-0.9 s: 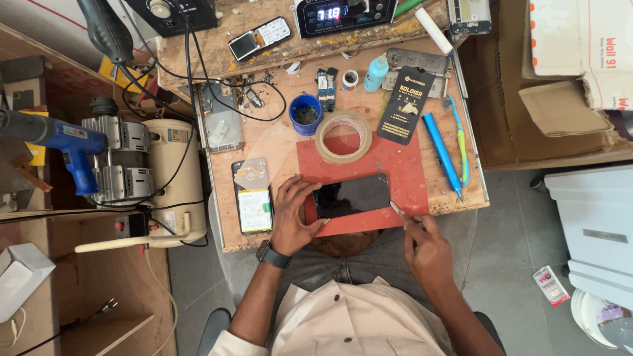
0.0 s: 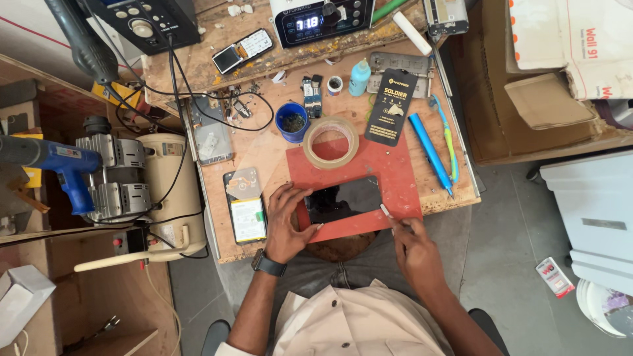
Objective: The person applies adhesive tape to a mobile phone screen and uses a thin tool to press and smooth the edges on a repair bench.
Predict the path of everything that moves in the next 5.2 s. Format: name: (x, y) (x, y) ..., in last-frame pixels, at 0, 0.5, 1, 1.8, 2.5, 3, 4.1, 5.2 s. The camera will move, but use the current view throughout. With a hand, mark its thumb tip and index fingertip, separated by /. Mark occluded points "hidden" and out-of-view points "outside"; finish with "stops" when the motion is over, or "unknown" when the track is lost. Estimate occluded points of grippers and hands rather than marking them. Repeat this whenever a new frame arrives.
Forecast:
black smartphone: (343, 200) (343, 200) (347, 204) (343, 202) (325, 272) (353, 228) (350, 218) (321, 203)
thin metal blade tool: (391, 218) (383, 222) (388, 223) (405, 176) (403, 194) stops
left hand: (318, 229)/(310, 192) (318, 229)/(310, 193) (323, 232)/(313, 198) (320, 232)/(310, 196) (323, 308)/(324, 270) (312, 260)/(259, 179) (341, 286)/(325, 206) (257, 214)/(305, 185)
right hand: (395, 237)/(389, 223) (388, 238)/(385, 222) (387, 234)/(386, 220) (402, 190)/(404, 173) (365, 298)/(376, 237) (368, 264)/(386, 206) (361, 252)/(381, 200) (300, 292)/(310, 219)

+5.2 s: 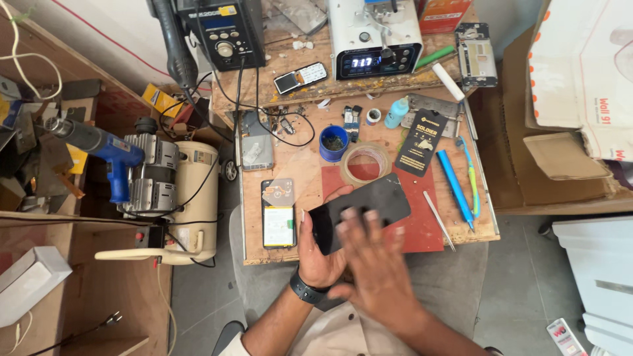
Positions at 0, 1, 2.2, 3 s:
left hand: (300, 213)/(345, 195) (289, 227)/(345, 195) (290, 245)/(297, 233) (310, 253)/(312, 242)
right hand: (330, 294)/(348, 225) (338, 316)/(333, 264) (365, 230)/(366, 196) (373, 202)/(375, 167)

